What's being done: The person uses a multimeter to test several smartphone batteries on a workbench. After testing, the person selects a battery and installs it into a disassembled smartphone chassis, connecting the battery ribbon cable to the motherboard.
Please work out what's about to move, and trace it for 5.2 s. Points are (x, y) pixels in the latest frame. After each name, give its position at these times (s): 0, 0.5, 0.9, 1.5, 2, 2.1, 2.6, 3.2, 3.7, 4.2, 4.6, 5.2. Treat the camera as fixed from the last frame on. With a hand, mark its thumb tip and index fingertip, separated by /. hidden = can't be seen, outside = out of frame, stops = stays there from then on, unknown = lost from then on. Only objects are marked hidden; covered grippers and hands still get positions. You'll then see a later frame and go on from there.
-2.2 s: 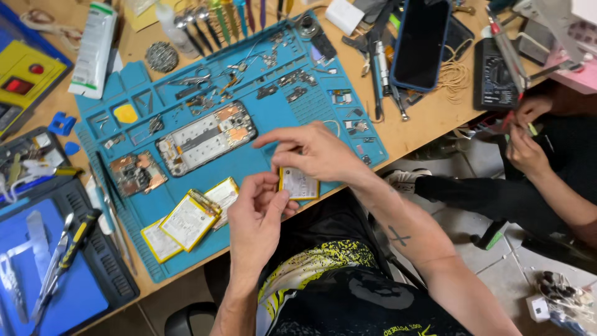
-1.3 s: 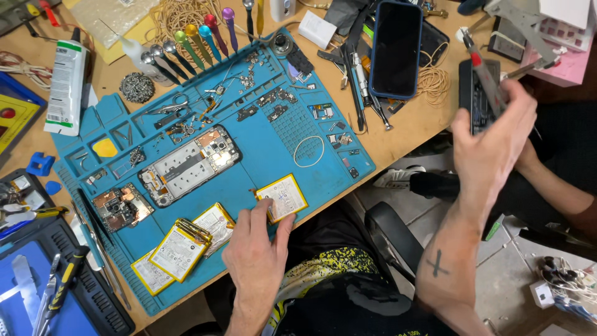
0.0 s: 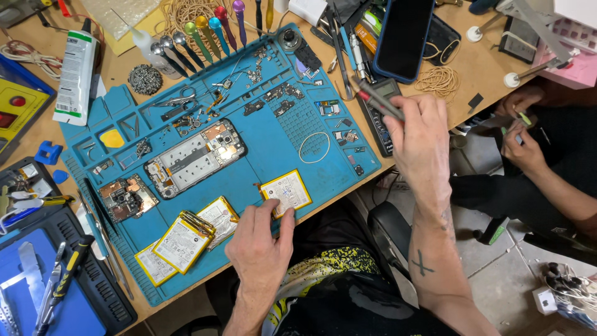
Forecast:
red-tipped multimeter probe: (381, 105) (412, 104) (399, 114) (349, 213) (351, 203) (367, 194) (330, 205) (300, 202) (263, 199) (261, 201) (260, 199) (259, 197)
black-tipped multimeter probe: (379, 96) (389, 108) (377, 109) (317, 219) (239, 285) (234, 289) (229, 266) (233, 252) (227, 252) (225, 247) (224, 242) (225, 239)
yellow-edged battery with blue pen mark: (286, 192) (285, 192) (285, 193) (285, 194) (285, 194) (285, 194) (285, 194) (285, 194) (273, 201) (276, 208) (274, 208) (270, 206)
left hand: (289, 209)/(276, 204) (286, 207)/(275, 205) (284, 206)/(275, 205) (291, 246)/(306, 240) (258, 282)/(248, 244) (252, 290)/(244, 245) (251, 238)/(252, 226) (251, 222)/(251, 213) (244, 225)/(237, 215) (241, 221)/(240, 210) (240, 215)/(241, 207) (238, 212)/(240, 205)
right hand: (386, 117)/(394, 103) (388, 120)/(399, 116) (389, 119)/(396, 114) (339, 229)/(343, 202) (369, 216)/(374, 192) (377, 215)/(388, 202) (334, 221)/(330, 202) (307, 210)/(300, 197) (264, 208)/(259, 192) (266, 216)/(259, 203) (267, 211)/(262, 205) (269, 210)/(262, 198)

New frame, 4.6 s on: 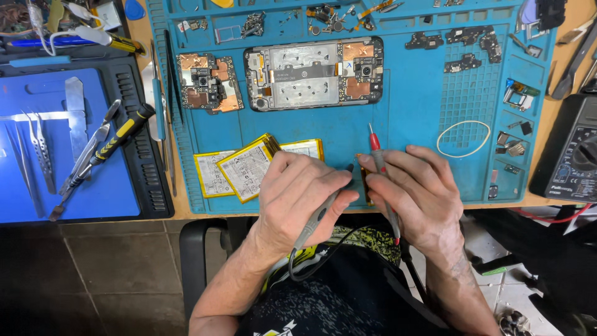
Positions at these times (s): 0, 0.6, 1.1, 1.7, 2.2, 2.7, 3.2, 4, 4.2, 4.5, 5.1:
red-tipped multimeter probe: (383, 182) (390, 181) (391, 181) (436, 196) (407, 201) (407, 202) (411, 208) (400, 186) (404, 186) (405, 181) (408, 182)
black-tipped multimeter probe: (319, 212) (320, 208) (320, 206) (323, 204) (320, 206) (320, 207) (328, 204) (325, 193) (319, 195) (323, 190) (322, 195)
left hand: (356, 192)/(354, 178) (354, 187)/(354, 175) (353, 185)/(356, 173) (356, 183)/(359, 174) (354, 180)/(355, 173) (355, 181)/(355, 173) (365, 184)/(363, 178) stops
right hand: (368, 188)/(364, 179) (374, 191)/(372, 172) (374, 192)/(373, 172) (417, 200)/(394, 178) (386, 206)/(374, 182) (387, 206)/(374, 181) (393, 207)/(375, 183) (388, 190)/(373, 170) (385, 188)/(369, 167) (384, 186)/(367, 168) (388, 189)/(367, 166)

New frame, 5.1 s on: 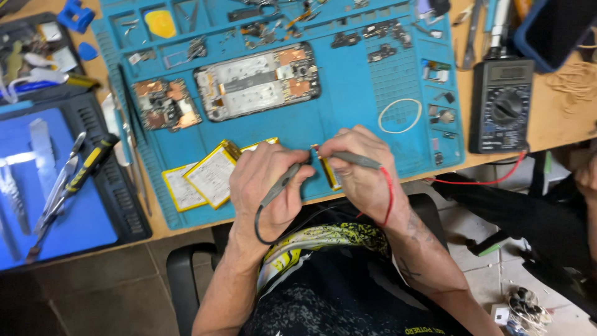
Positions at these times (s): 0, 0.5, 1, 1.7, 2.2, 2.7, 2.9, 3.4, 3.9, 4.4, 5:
red-tipped multimeter probe: (353, 159) (359, 155) (361, 155) (347, 174) (364, 175) (353, 157) (358, 150) (424, 143) (378, 116) (367, 108) (358, 119)
black-tipped multimeter probe: (281, 185) (282, 181) (282, 180) (284, 179) (287, 193) (207, 206) (243, 208) (315, 187) (244, 208) (201, 204) (209, 179)
yellow-edged battery with blue pen mark: (333, 174) (333, 174) (333, 174) (333, 174) (333, 174) (344, 165) (347, 165) (352, 166) (355, 164) (356, 167) (372, 122)
thick yellow-edged battery stack: (213, 175) (213, 175) (213, 175) (213, 175) (213, 175) (228, 169) (215, 168) (217, 182) (217, 182) (222, 178) (227, 169)
left hand: (317, 169)/(306, 159) (315, 167)/(309, 156) (315, 165)/(310, 154) (321, 161)/(309, 154) (321, 176)/(314, 160) (256, 203)/(220, 194) (292, 208)/(260, 197) (345, 188)/(326, 185) (289, 205)/(262, 197) (242, 196)/(221, 195) (251, 183)/(214, 180)
right hand: (333, 166)/(318, 154) (333, 161)/(326, 152) (334, 162)/(328, 153) (324, 175)/(315, 160) (367, 186)/(328, 156) (330, 183)/(347, 142) (333, 171)/(352, 132) (438, 135)/(418, 119) (350, 190)/(368, 145) (347, 178)/(368, 147) (331, 154)/(327, 134)

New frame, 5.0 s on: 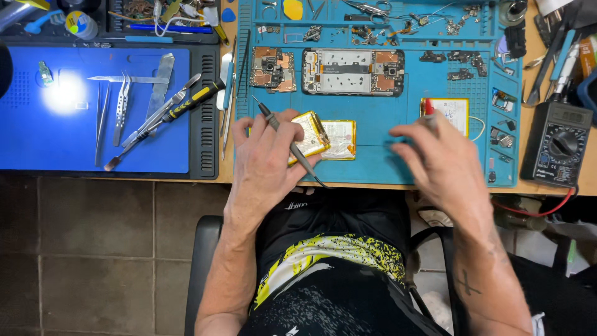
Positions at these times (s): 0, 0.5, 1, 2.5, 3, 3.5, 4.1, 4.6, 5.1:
red-tipped multimeter probe: (431, 119) (380, 134) (419, 115) (411, 144) (411, 144) (411, 144) (411, 144) (410, 129) (510, 129)
black-tipped multimeter probe: (287, 141) (281, 140) (261, 137) (306, 226) stops
yellow-edged battery with wrinkled silver face: (339, 139) (336, 138) (333, 138) (321, 139) (315, 138) (314, 135) (324, 139) (337, 137) (337, 137)
thick yellow-edged battery stack: (307, 135) (302, 135) (283, 131) (259, 139) (257, 143) (256, 144) (230, 115) (238, 123) (238, 123)
yellow-edged battery with black tape: hidden hidden hidden (283, 129) (283, 129) (283, 129) (287, 136) (313, 134) (402, 139)
left hand: (319, 156)/(295, 139) (317, 163)/(290, 134) (308, 153)/(275, 126) (289, 172)/(266, 149) (283, 155)/(256, 129) (281, 152)/(253, 128) (305, 156)/(277, 126) (328, 147)/(310, 130) (393, 151)/(400, 142)
right hand: (394, 148)/(394, 132) (344, 159)/(354, 136) (394, 137)/(387, 125) (310, 146)/(316, 121) (290, 133)/(302, 129) (281, 138)/(300, 136) (311, 138)/(312, 136) (407, 143)/(437, 110) (497, 156)/(474, 157)

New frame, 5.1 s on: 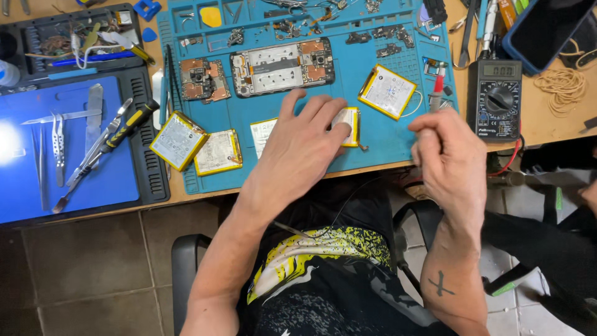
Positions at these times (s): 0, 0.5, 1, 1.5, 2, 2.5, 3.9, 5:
red-tipped multimeter probe: (437, 98) (390, 125) (380, 141) (382, 134) (384, 131) (387, 131) (422, 136) (428, 166)
black-tipped multimeter probe: (291, 230) (293, 230) (315, 226) (318, 192) (327, 184) (321, 183) (332, 184) (332, 175)
left hand: (335, 141)/(338, 131) (265, 234)/(273, 231) (314, 229)/(294, 216) (351, 176)/(354, 177) (357, 169)/(359, 167) (354, 168)/(357, 166) (365, 168)/(360, 163) (362, 158)/(357, 160)
right hand: (431, 127)/(411, 132) (377, 149)/(374, 148) (379, 158)/(362, 154) (375, 151)/(359, 150) (368, 148)/(359, 151) (379, 141)/(360, 153) (396, 163)/(398, 130) (405, 170)/(390, 171)

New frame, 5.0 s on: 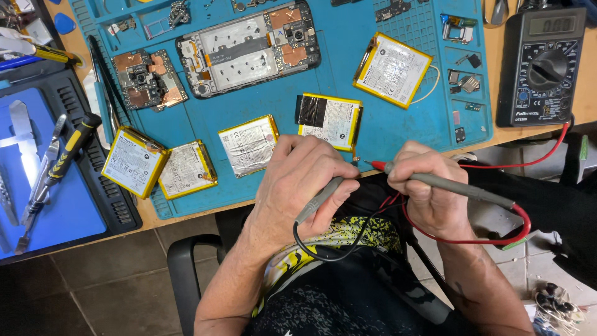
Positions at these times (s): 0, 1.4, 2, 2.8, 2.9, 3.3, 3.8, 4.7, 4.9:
red-tipped multimeter probe: (446, 185) (425, 193) (424, 194) (455, 201) (430, 198) (317, 247) (317, 252) stops
black-tipped multimeter probe: (322, 197) (322, 197) (320, 195) (318, 227) (329, 232) (287, 241) (268, 222) stops
yellow-edged battery with blue pen mark: (393, 70) (393, 70) (393, 70) (393, 70) (393, 70) (393, 70) (393, 72) (395, 95) (396, 103)
thick yellow-edged battery stack: (135, 162) (135, 162) (135, 162) (135, 162) (135, 162) (135, 162) (141, 162) (188, 170) (188, 169)
yellow-edged battery with white label: (188, 170) (188, 170) (188, 170) (188, 170) (188, 170) (188, 170) (188, 170) (205, 175) (205, 171)
left hand: (357, 180)/(352, 177) (361, 181)/(355, 177) (361, 179)/(353, 174) (360, 219)/(355, 195) (343, 238)/(360, 230) (279, 256)/(296, 250) (166, 184)/(124, 164) (198, 195)/(178, 176) (195, 196)/(176, 176)
right hand: (415, 184)/(395, 177) (394, 186)/(375, 179) (391, 186)/(373, 180) (420, 195)/(401, 169) (405, 183)/(402, 172) (336, 250)/(317, 258) (401, 82)/(424, 12) (401, 68)/(407, 69) (413, 68)/(406, 69)

